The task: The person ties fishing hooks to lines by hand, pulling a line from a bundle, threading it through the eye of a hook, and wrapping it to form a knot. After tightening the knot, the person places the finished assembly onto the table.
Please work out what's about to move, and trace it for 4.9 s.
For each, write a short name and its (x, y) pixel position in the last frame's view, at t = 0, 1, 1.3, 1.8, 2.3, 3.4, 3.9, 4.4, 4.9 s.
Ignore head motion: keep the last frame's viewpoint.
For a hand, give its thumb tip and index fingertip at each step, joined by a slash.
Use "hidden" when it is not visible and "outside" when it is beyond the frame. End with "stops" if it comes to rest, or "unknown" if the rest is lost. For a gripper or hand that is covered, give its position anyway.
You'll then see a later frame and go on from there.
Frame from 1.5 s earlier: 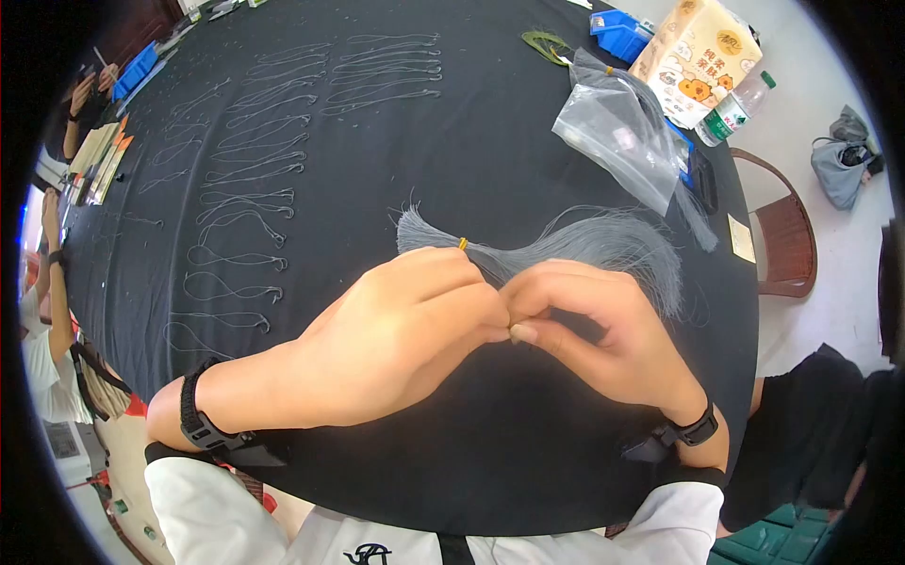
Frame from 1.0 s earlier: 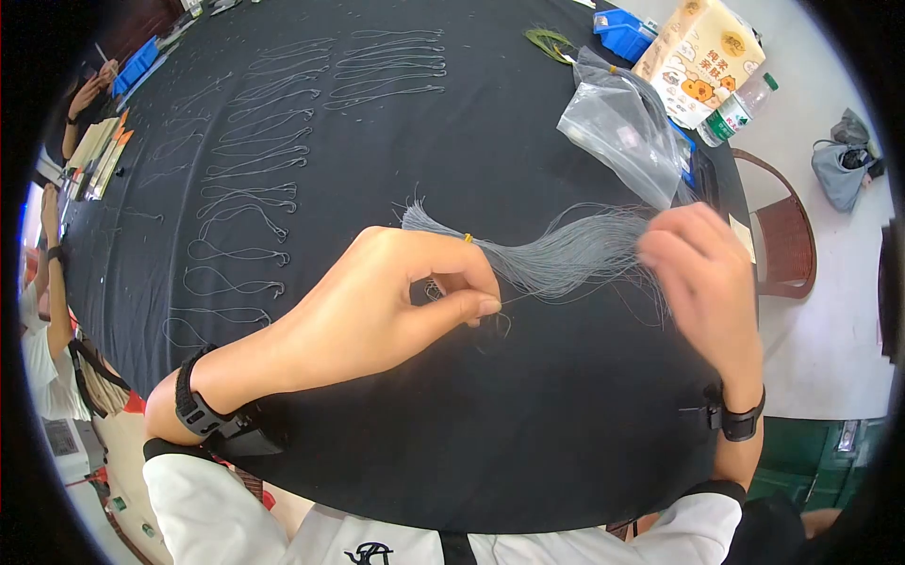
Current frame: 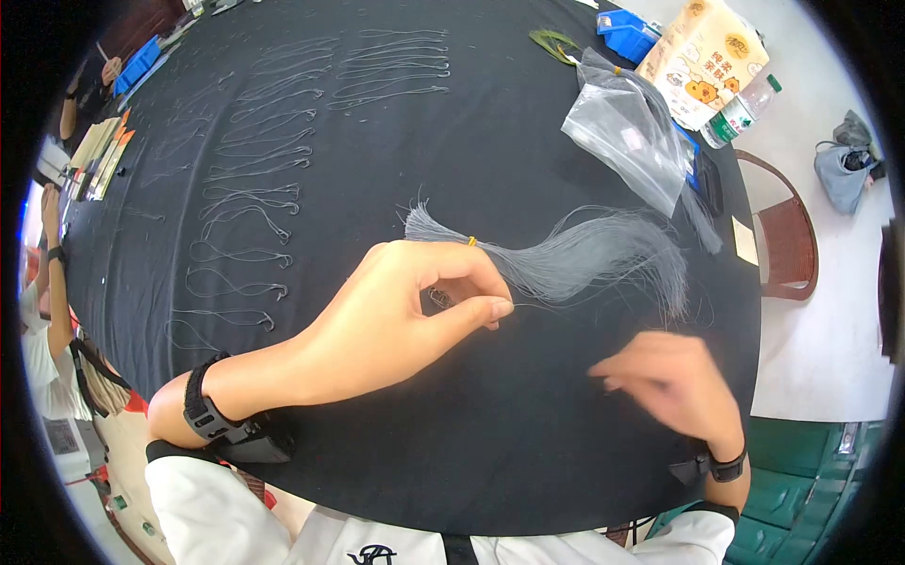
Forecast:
gray line with fishing hook attached: (544, 315) (538, 337) (539, 342) (551, 351) (579, 335) (680, 381) (703, 340) outside (107, 408)
left hand: (497, 310)/(496, 309) (501, 342)/(514, 335) (499, 346)/(517, 333) (485, 348)/(524, 338) (482, 312)/(508, 304) (543, 334)/(542, 343) (500, 249)/(515, 269) (415, 313)/(412, 268) (179, 312)/(186, 297)
right hand: (618, 386)/(609, 376) (544, 352)/(533, 351) (545, 352)/(532, 349) (554, 363)/(533, 358) (607, 374)/(607, 369) (827, 292)/(771, 299) (799, 249)/(762, 246) (486, 307)/(464, 270) (252, 265)/(235, 248)

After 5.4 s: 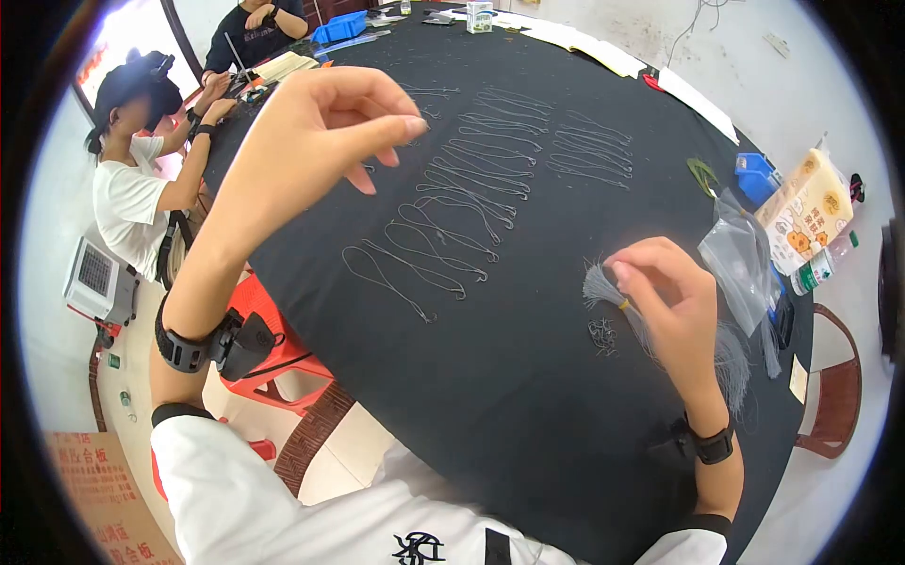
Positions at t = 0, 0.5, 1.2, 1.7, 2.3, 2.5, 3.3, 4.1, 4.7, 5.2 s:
gray line with fishing hook attached: (428, 158) (344, 172) (325, 177) (320, 175) (334, 173) stops
single gray fishing line: hidden hidden hidden hidden hidden hidden (679, 311) (765, 410) (649, 393) (649, 401)
left hand: (416, 126)/(411, 128) (328, 129)/(328, 134) (309, 154)/(306, 161) (311, 145)/(300, 155) (617, 305)/(624, 287) (623, 306)/(631, 292) (626, 307)/(628, 299) (644, 337)/(665, 306) (630, 354)/(633, 356) (645, 345)/(643, 359)
right hand: (624, 269)/(615, 264) (625, 284)/(621, 278) (650, 298)/(645, 293) (722, 314)/(719, 311) (648, 318)/(651, 317) (653, 315)/(653, 316) (707, 318)/(709, 319) (810, 402)/(799, 398) (672, 398)/(668, 395) (678, 389)/(665, 387)

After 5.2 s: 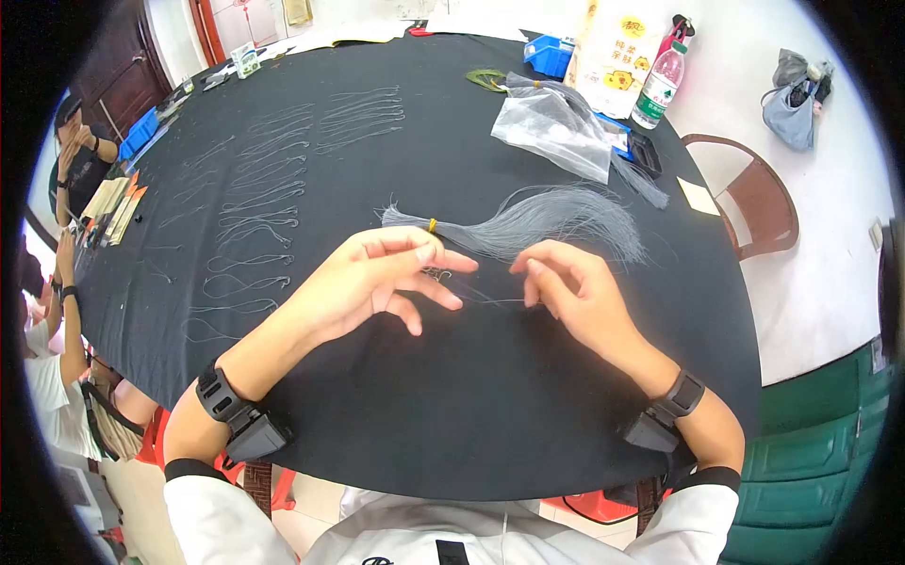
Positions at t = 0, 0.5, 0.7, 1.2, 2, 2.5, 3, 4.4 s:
single gray fishing line: (495, 298) (486, 281) (493, 286) (532, 284) (528, 302) (529, 302) (502, 314) (482, 299)
small metal fishing hook: hidden hidden hidden hidden (443, 279) (447, 284) (475, 268) (476, 284)
left hand: (431, 242)/(449, 259) (417, 236)/(431, 254) (421, 244)/(431, 252) (425, 272)/(430, 266) (433, 276)/(429, 262) (440, 283)/(438, 273) (458, 260)/(463, 256) (454, 292)/(462, 273)
right hand: (529, 268)/(515, 276) (522, 284)/(515, 265) (521, 289)/(515, 279) (569, 223)/(556, 225) (524, 256)/(514, 257) (521, 250)/(514, 246) (506, 288)/(497, 290) (495, 287)/(487, 273)

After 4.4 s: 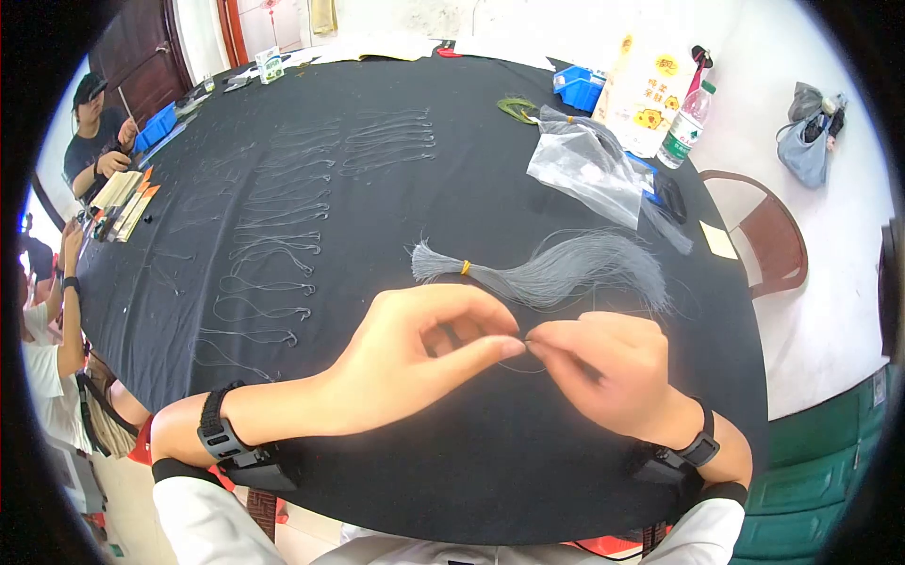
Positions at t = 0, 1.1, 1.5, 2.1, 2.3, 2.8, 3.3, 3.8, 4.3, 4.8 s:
single gray fishing line: (529, 360) (527, 359) (526, 365) (530, 369) (530, 369) (533, 366) (530, 377) (528, 379) (527, 376) (531, 365)
small metal fishing hook: (523, 343) (517, 344) (522, 363) (527, 371) (526, 370) (526, 363) (526, 377) (524, 380) (520, 378) (522, 361)
left hand: (501, 352)/(508, 330) (492, 351)/(505, 336) (495, 367)/(513, 354) (499, 374)/(518, 360) (496, 373)/(515, 358) (498, 372)/(514, 350) (502, 383)/(520, 366) (499, 389)/(518, 370) (498, 383)/(513, 367) (491, 370)/(505, 355)
right hand: (541, 348)/(537, 335) (544, 368)/(543, 342) (536, 376)/(524, 360) (540, 371)/(526, 370) (541, 373)/(525, 370) (548, 371)/(548, 367) (537, 383)/(531, 386) (539, 378)/(529, 386) (539, 377)/(530, 379) (546, 356)/(524, 353)

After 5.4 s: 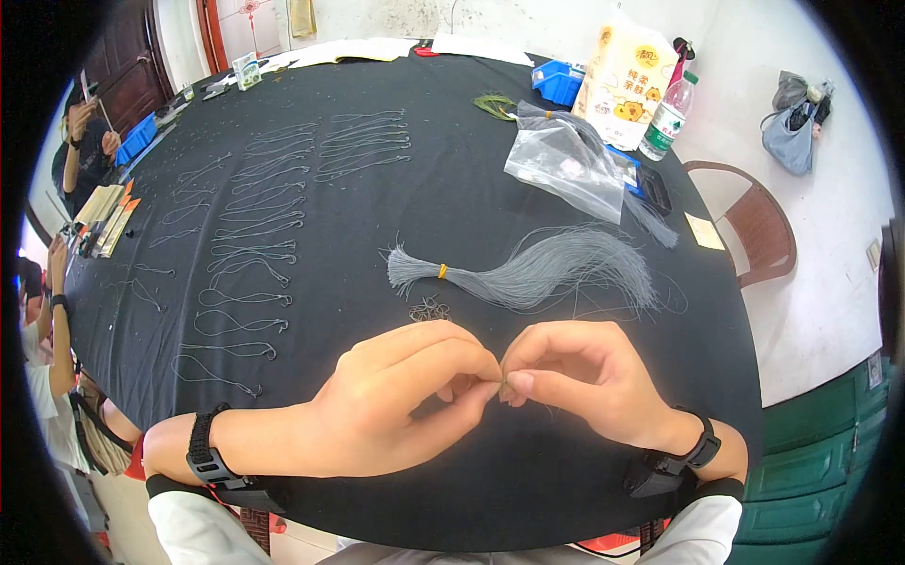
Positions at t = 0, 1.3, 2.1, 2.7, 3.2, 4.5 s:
single gray fishing line: (505, 379) (535, 293) (524, 225) (446, 354) (460, 358) (489, 350)
small metal fishing hook: (502, 380) (574, 318) (627, 283) (465, 329) (459, 330) (467, 341)
left hand: (476, 392)/(490, 377) (397, 243)/(405, 251) (298, 155)/(316, 156) (431, 310)/(455, 312) (445, 329)/(459, 327) (454, 348)/(462, 341)
right hand: (517, 383)/(501, 383) (585, 315)/(576, 317) (634, 281)/(630, 285) (477, 361)/(473, 345) (500, 364)/(473, 333) (470, 374)/(464, 344)

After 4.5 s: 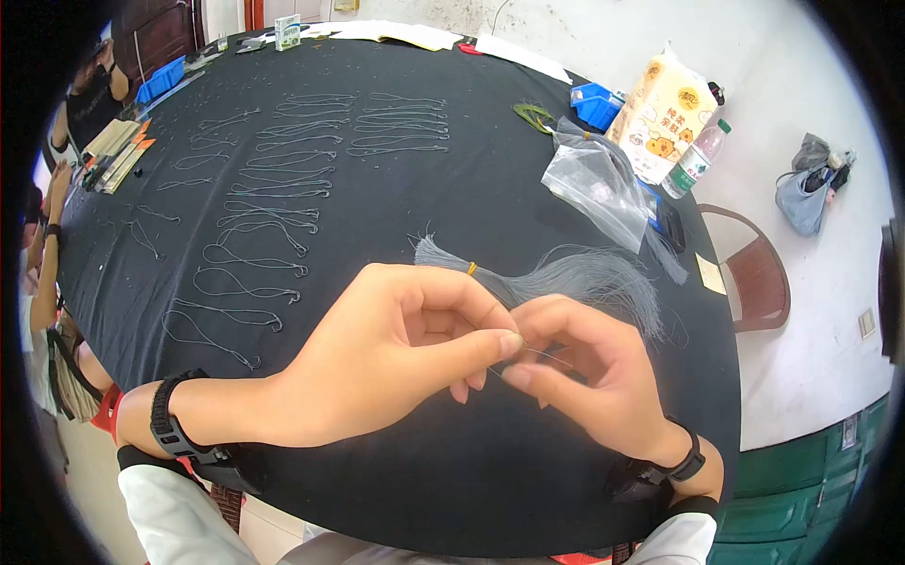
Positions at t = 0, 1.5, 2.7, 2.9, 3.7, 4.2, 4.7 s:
single gray fishing line: (537, 356) (515, 359) (551, 343) (524, 354) (527, 343) (528, 346) (542, 355)
small metal fishing hook: (520, 345) (516, 341) (526, 338) (522, 325) (523, 331) (528, 336) (529, 345)
left hand: (509, 350)/(513, 344) (506, 343)/(503, 350) (505, 339)/(507, 336) (503, 324)/(504, 323) (482, 326)/(507, 311) (487, 339)/(513, 320) (494, 366)/(524, 353)
right hand: (512, 378)/(508, 347) (545, 358)/(535, 334) (570, 329)/(559, 320) (533, 351)/(527, 335) (537, 377)/(536, 346) (541, 372)/(539, 343) (572, 365)/(571, 330)

